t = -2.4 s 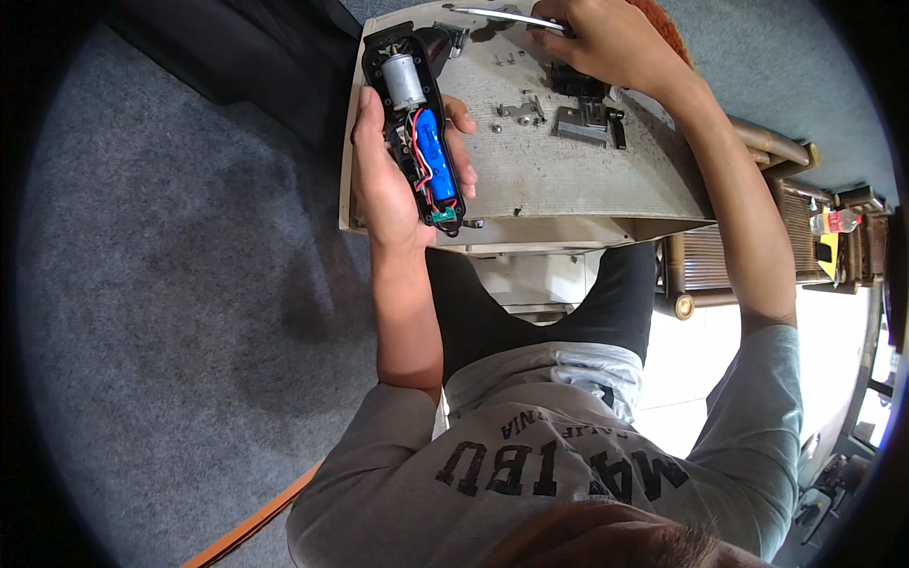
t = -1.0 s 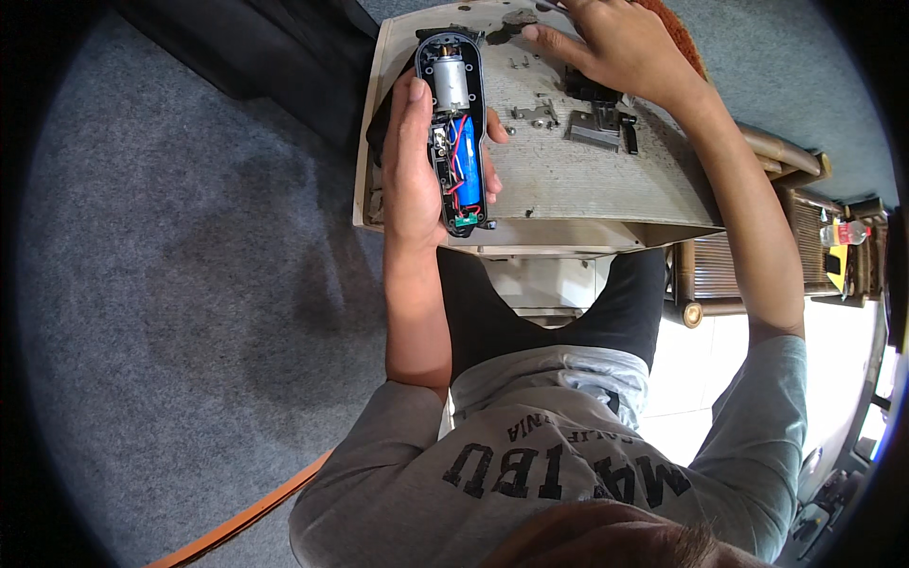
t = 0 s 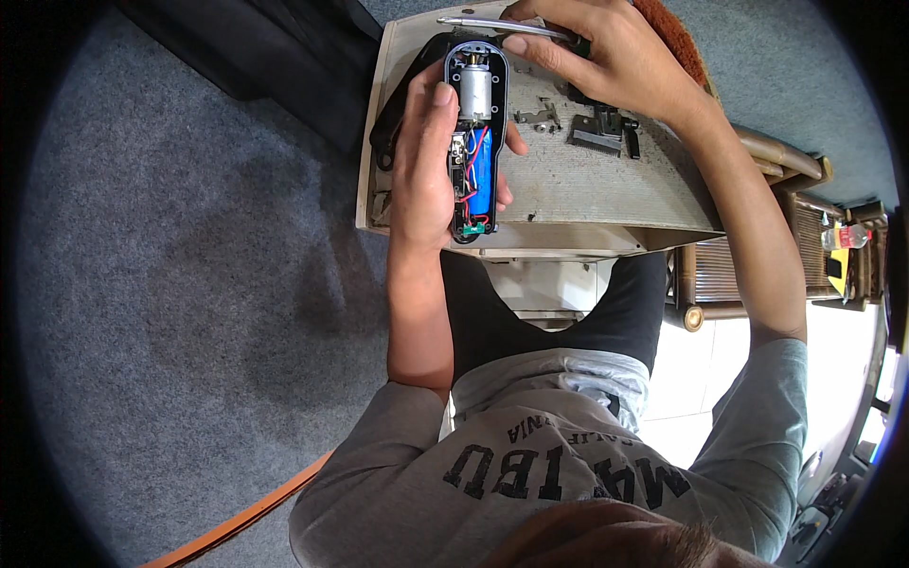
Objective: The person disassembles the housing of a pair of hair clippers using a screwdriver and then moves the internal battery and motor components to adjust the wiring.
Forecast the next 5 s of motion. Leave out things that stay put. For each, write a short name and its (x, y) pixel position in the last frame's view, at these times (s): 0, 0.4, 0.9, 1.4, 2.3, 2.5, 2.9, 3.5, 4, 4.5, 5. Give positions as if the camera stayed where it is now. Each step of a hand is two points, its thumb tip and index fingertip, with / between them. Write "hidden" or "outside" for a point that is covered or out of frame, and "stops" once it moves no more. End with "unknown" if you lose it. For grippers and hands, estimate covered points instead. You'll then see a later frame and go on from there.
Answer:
opened black hair clipper body: (476, 139) (480, 140) (479, 139) (479, 147) (469, 139) (459, 136) (447, 136) (459, 140) (480, 150) (503, 161) (491, 152)
green-handled screwdriver: (554, 34) (555, 36) (558, 46) (553, 61) (571, 10) (523, 24) (561, 27) (515, 45) (647, 184) (608, 149) (653, 165)
left hand: (438, 86)/(476, 69) (437, 86)/(500, 92) (436, 85)/(500, 96) (444, 87)/(511, 112) (453, 94)/(481, 73) (438, 98)/(444, 50) (419, 107)/(418, 45) (445, 107)/(463, 66) unknown
right hand: (522, 48)/(516, 27) (534, 52)/(513, 31) (541, 55)/(496, 29) (536, 77)/(477, 45) (535, 15)/outside (537, 19)/(558, 18) (530, 31)/(569, 32) (546, 43)/(583, 45) (635, 152)/(626, 190) (628, 174)/(612, 159) (686, 149)/(632, 129)

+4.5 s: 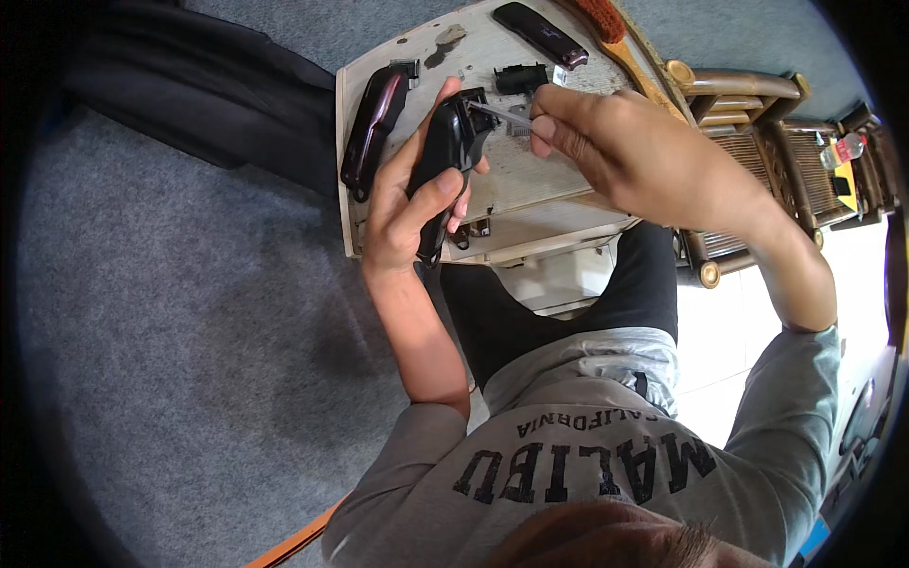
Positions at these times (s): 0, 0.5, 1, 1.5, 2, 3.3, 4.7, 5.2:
opened black hair clipper body: (445, 166) (436, 161) (425, 164) (443, 170) (448, 171) (449, 166) (440, 164) (439, 164)
green-handled screwdriver: (528, 125) (578, 125) (617, 169) (596, 178) (587, 175) (586, 165) (573, 146) (570, 153)
left hand: (455, 167)/(447, 87) (437, 135)/(437, 80) (405, 138)/(438, 107) (430, 167)/(457, 113) (451, 174)/(457, 104) (464, 163)/(463, 105) (451, 152)/(459, 114) (453, 149)/(457, 109)
right hand: (552, 141)/(538, 133) (598, 98)/(552, 99) (680, 200)/(647, 175) (630, 225)/(638, 193) (624, 215)/(630, 186) (628, 200)/(642, 161) (615, 171)/(639, 139) (605, 172)/(626, 183)

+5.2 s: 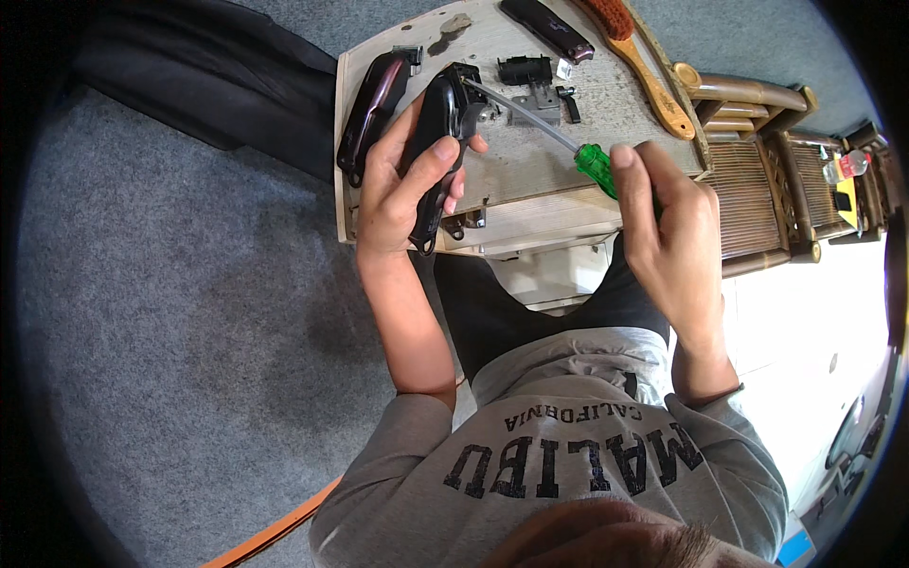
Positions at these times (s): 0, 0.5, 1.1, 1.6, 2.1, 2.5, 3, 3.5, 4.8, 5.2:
opened black hair clipper body: (438, 151) (436, 147) (415, 137) (415, 143) (413, 145) (412, 142) (405, 147) (403, 149) (417, 148) (415, 151)
green-handled screwdriver: (572, 146) (569, 132) (535, 87) (529, 96) (531, 99) (536, 95) (550, 70) (529, 98) (540, 100) (538, 107)
left hand: (453, 136)/(460, 96) (446, 127)/(457, 93) (431, 107)/(434, 88) (421, 117)/(421, 85) (419, 117)/(416, 82) (416, 112)/(411, 79) (395, 118)/(413, 90) (380, 122)/(413, 93) (432, 127)/(411, 69) (420, 130)/(405, 68)
right hand: (608, 168)/(628, 181) (585, 154)/(616, 150) (547, 98)/(560, 81) (538, 116)/(566, 106) (544, 124)/(564, 106) (544, 116)/(569, 103) (554, 91)/(564, 84) (541, 115)/(549, 99) (546, 119)/(559, 100) (562, 119)/(561, 100)

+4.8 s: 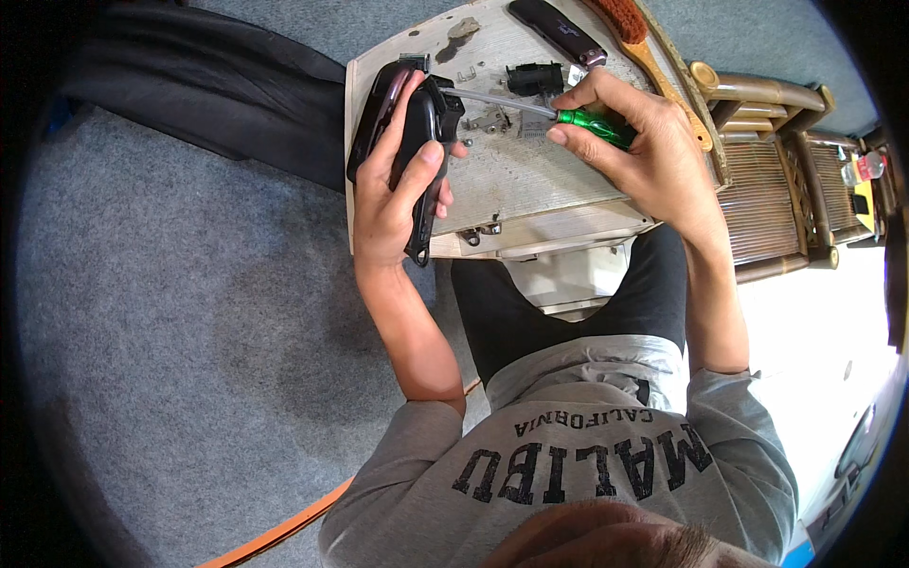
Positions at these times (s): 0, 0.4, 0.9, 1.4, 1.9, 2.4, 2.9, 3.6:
green-handled screwdriver: (548, 112) (547, 119) (542, 101) (551, 100) (548, 102) (555, 105) (563, 107) (569, 114)
left hand: (438, 143)/(416, 81) (425, 147)/(409, 81) (402, 137)/(409, 81) (417, 139)/(412, 82) (405, 139)/(416, 85) (423, 138)/(419, 82) (445, 149)/(422, 84) (456, 150)/(432, 83)
right hand: (555, 132)/(569, 111) (572, 132)/(571, 110) (587, 121)/(581, 102) (598, 118)/(592, 98) (598, 120)/(591, 101) (605, 115)/(594, 102) (611, 116)/(604, 92) (592, 126)/(605, 131)

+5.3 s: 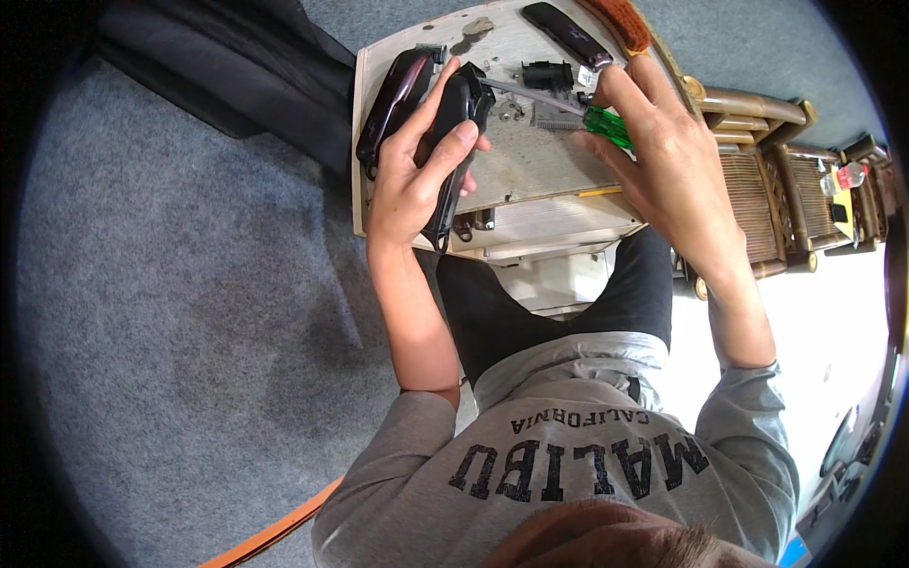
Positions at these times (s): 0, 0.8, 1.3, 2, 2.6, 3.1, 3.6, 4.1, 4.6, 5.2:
green-handled screwdriver: (577, 112) (577, 112) (576, 117) (578, 114) (575, 96) (574, 95) (572, 98) (579, 88) (561, 82) (553, 99)
left hand: (474, 123)/(459, 68) (472, 123)/(459, 68) (470, 121)/(458, 68) (477, 125)/(459, 70) (460, 106)/(446, 67) (464, 103)/(450, 65) (467, 98)/(451, 66) (462, 106)/(450, 67) (432, 119)/(443, 75) (416, 116)/(430, 74)
right hand: (584, 127)/(615, 104) (592, 135)/(614, 104) (588, 148)/(614, 123) (583, 131)/(607, 109) (577, 110)/(595, 104) (573, 111)/(596, 105) (572, 119)/(588, 105) (577, 105)/(597, 94) (567, 97)/(572, 93) (564, 112)/(569, 107)

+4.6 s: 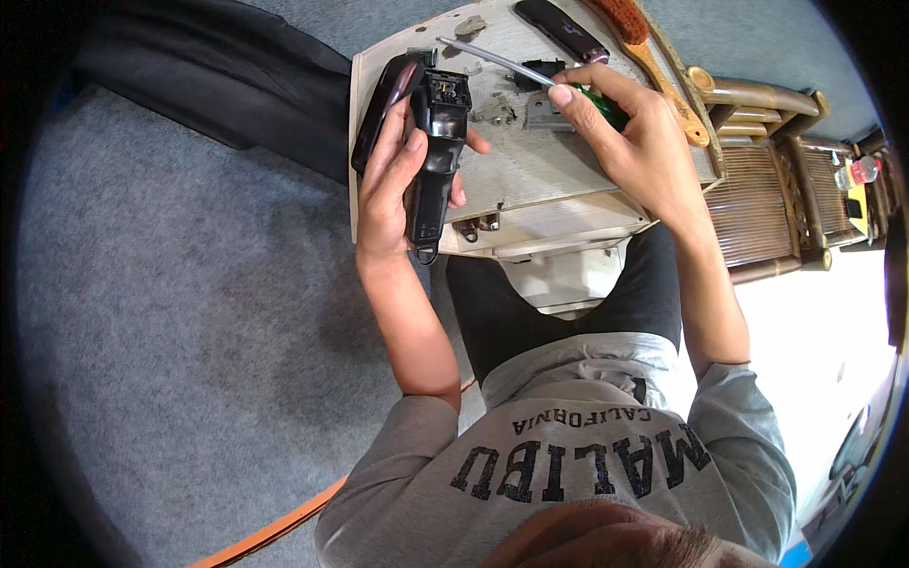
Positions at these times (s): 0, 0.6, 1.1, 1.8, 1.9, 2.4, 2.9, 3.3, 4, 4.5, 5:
opened black hair clipper body: (438, 159) (428, 160) (430, 161) (429, 162) (429, 162) (426, 158) (451, 144) (483, 132) (475, 136) (480, 142) (483, 144)
green-handled screwdriver: (550, 82) (542, 101) (541, 106) (542, 103) (541, 109) (559, 77) (585, 60) (540, 69) (561, 61) (526, 97) (511, 125)
left hand: (417, 130)/(430, 82) (401, 128)/(417, 82) (406, 131)/(414, 85) (412, 137)/(405, 80) (415, 136)/(407, 78) (424, 142)/(423, 89) (504, 133)/(437, 82) (522, 150)/(447, 72) (488, 139)/(464, 88) (452, 131)/(452, 80) (473, 131)/(462, 88)
right hand: (554, 99)/(563, 93) (553, 115)/(561, 108) (549, 122)/(560, 111) (553, 123)/(562, 112) (551, 127)/(560, 112) (568, 93)/(576, 94) (564, 77)/(575, 84) (506, 104)/(519, 114) (520, 98)/(526, 81) (501, 134)/(505, 83) (521, 145)/(508, 84)

